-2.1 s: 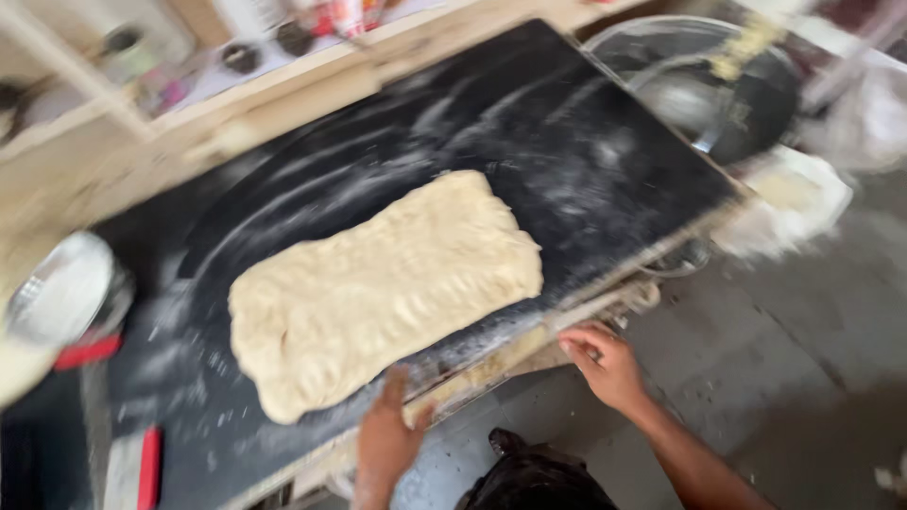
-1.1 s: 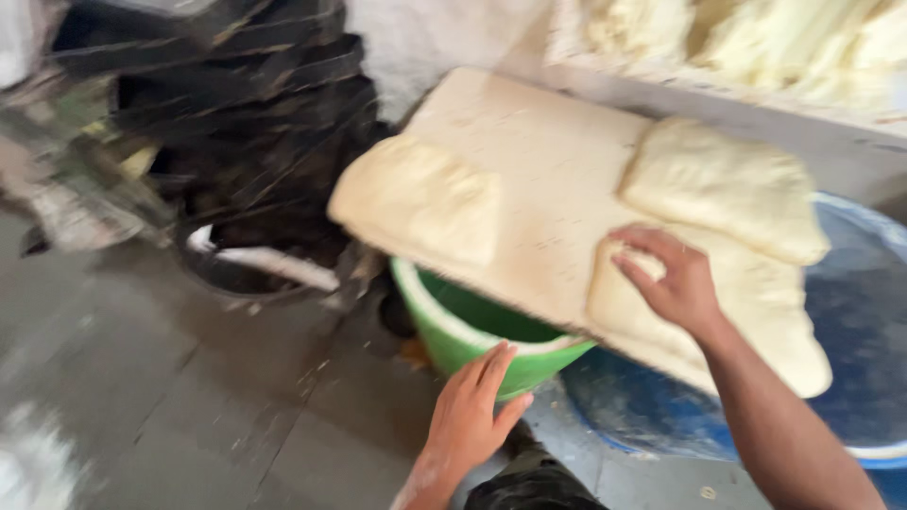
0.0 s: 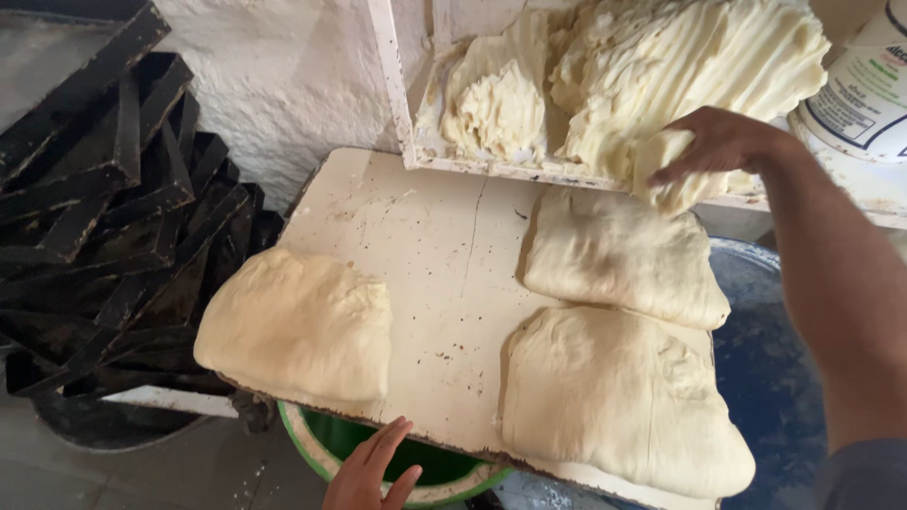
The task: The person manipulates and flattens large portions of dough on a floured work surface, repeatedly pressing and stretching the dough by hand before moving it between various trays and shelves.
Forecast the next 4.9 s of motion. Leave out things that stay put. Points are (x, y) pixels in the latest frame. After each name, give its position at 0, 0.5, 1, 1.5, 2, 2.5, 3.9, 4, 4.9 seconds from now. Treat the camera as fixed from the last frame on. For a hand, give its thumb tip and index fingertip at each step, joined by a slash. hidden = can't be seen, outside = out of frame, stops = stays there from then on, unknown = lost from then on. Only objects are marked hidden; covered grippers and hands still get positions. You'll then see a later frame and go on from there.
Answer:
handful of pale yellow butter: (666, 170) (429, 361) outside outside hidden outside hidden hidden hidden
left hand: (406, 468)/(403, 426) outside outside outside unknown
right hand: (645, 185)/(661, 121) (419, 359)/(409, 326) outside outside unknown

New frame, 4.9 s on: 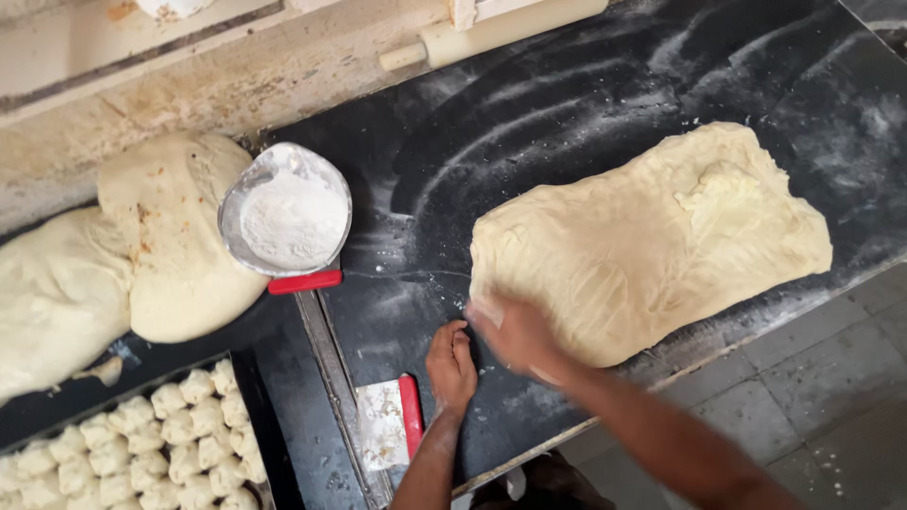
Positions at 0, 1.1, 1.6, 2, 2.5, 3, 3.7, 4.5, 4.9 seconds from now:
handful of pale yellow butter: (726, 198) (726, 198) (729, 178) hidden hidden hidden hidden hidden hidden
left hand: (455, 334)/(462, 321) (466, 337)/(472, 327) (449, 355)/(453, 341) (459, 352)/(460, 341) (461, 365)/(460, 353) (458, 370)/(461, 357) (464, 365)/(465, 350) (458, 364)/(458, 350) (456, 375)/(455, 364)
right hand: (472, 292)/(483, 270) (548, 393)/(550, 387) (672, 190)/(699, 181) (580, 285)/(597, 251) (558, 235)/(556, 218) (531, 223)/(534, 202) (538, 280)/(540, 259) (642, 207)/(654, 188) (571, 253)/(578, 233)

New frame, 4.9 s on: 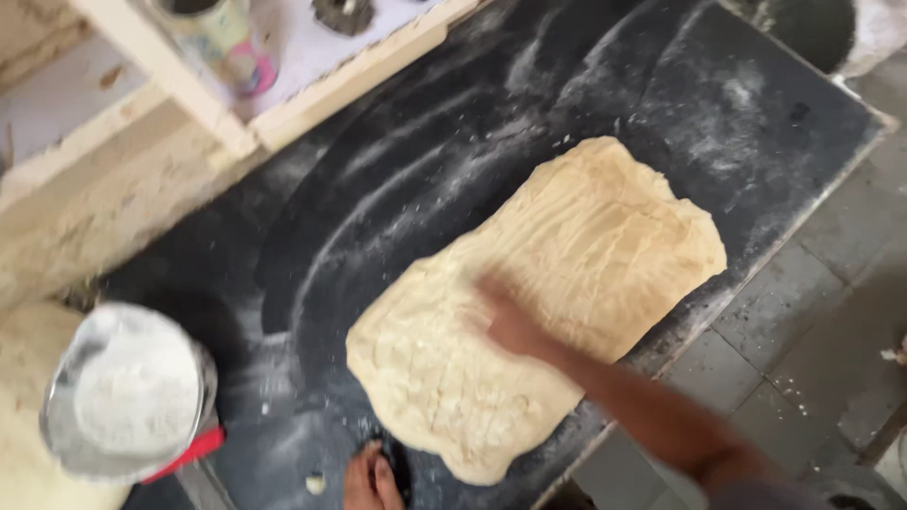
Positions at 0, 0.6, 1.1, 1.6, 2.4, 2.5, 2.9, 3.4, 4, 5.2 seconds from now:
small scrap of butter: (315, 484) (315, 484) (315, 484) (315, 484) (315, 484) (315, 484) (315, 484) (315, 484) (315, 484) (385, 468)
left hand: (375, 461)/(374, 447) (362, 476)/(359, 460) (366, 478)/(366, 458) (371, 474)/(369, 457) (366, 466)/(359, 452) (371, 464)/(366, 449) (368, 452)/(361, 436) (370, 442)/(363, 428) (350, 459)/(348, 439) (378, 487)/(379, 472)
right hand: (468, 303)/(474, 277) (504, 260)/(508, 239) (530, 373)/(504, 356) (543, 316)/(558, 295) (559, 343)/(562, 332) (538, 426)/(535, 416) (613, 307)/(611, 278) (538, 342)/(539, 313) (429, 466)/(439, 421) (580, 460)/(587, 428)

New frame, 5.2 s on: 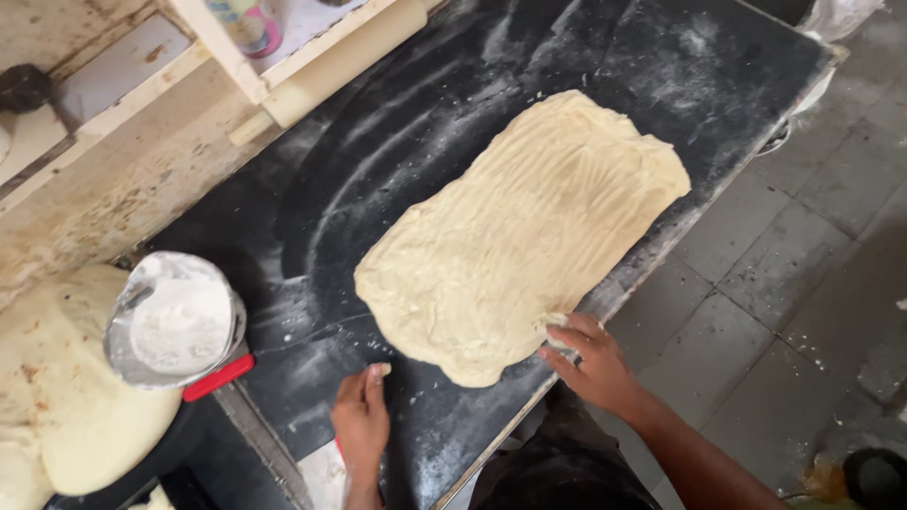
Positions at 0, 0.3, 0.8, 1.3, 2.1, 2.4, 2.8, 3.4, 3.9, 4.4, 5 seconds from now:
left hand: (374, 370)/(376, 366) (470, 341)/(435, 342) (482, 342)/(457, 320) (514, 320)/(492, 304) (480, 344)/(464, 338) (487, 355)/(474, 348) (494, 380)/(484, 374) (503, 400)/(489, 392) (502, 425)/(490, 416) (495, 373)/(471, 374) (484, 446)/(462, 453)
right hand: (544, 349)/(551, 325) (588, 290)/(595, 270) (606, 213)/(611, 210) (557, 189)/(552, 184) (468, 281)/(452, 258) (397, 210)/(400, 203) (455, 333)/(420, 319) (458, 358)/(445, 345) (437, 348)/(442, 328) (466, 336)/(469, 324) (347, 357)/(326, 340)

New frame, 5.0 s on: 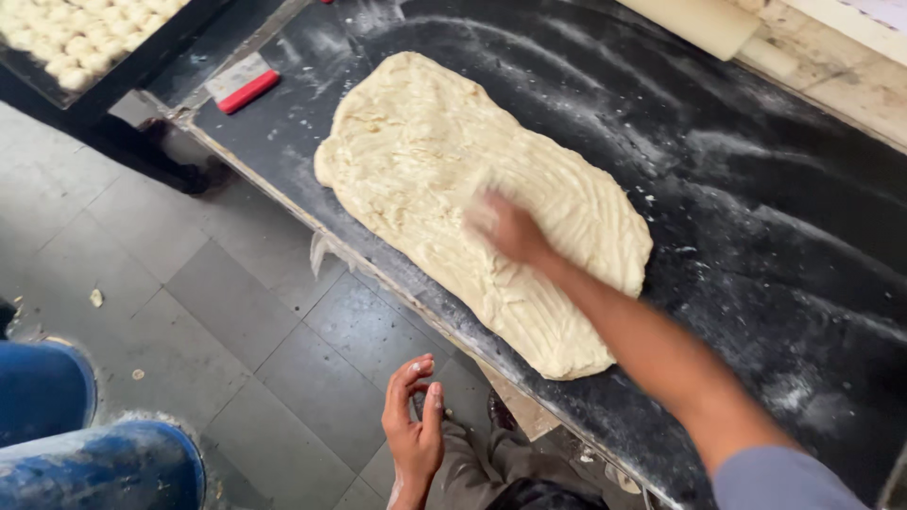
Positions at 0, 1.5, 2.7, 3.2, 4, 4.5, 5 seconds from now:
large flattened dough slab: (482, 210) (482, 210) (420, 233) (392, 203) (412, 230) (414, 223) (378, 292)
left hand: (435, 385)/(424, 363) (409, 392)/(410, 374) (487, 335)/(494, 321) (346, 228)/(308, 180) (408, 266)/(417, 260) (414, 261)/(427, 238) (371, 387)/(377, 323)
right hand: (472, 230)/(480, 206) (453, 328)/(477, 278) (548, 239)/(556, 225) (444, 133)/(435, 96) (473, 203)/(477, 191) (464, 205)/(446, 191) (486, 259)/(452, 234)

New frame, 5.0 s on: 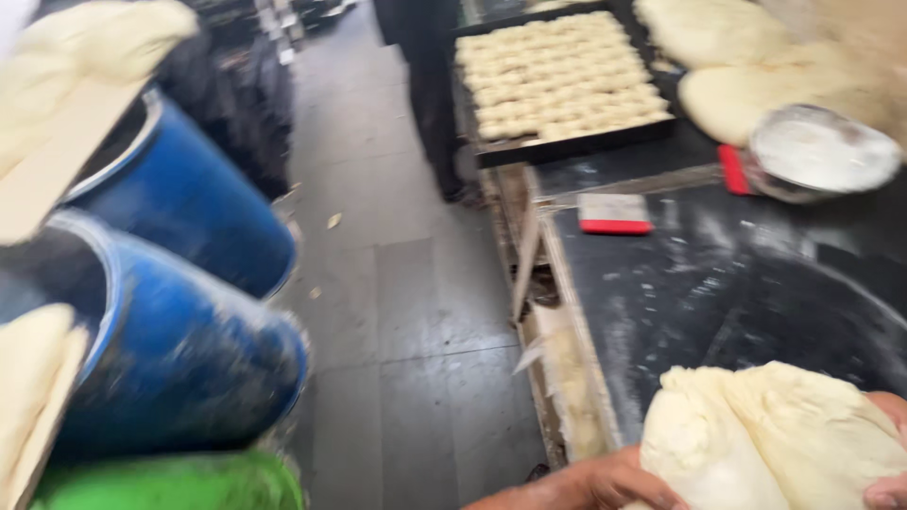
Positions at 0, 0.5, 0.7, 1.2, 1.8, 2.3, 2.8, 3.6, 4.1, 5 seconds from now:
large flattened dough slab: (765, 446) outside outside outside outside outside outside outside outside outside
left hand: (672, 506)/(705, 454) outside outside outside outside outside outside outside outside (34, 483)/(33, 472)
right hand: (836, 499)/(792, 428) (520, 459)/(495, 406) (388, 498)/(359, 451) outside outside outside outside outside outside (234, 413)/(245, 398)

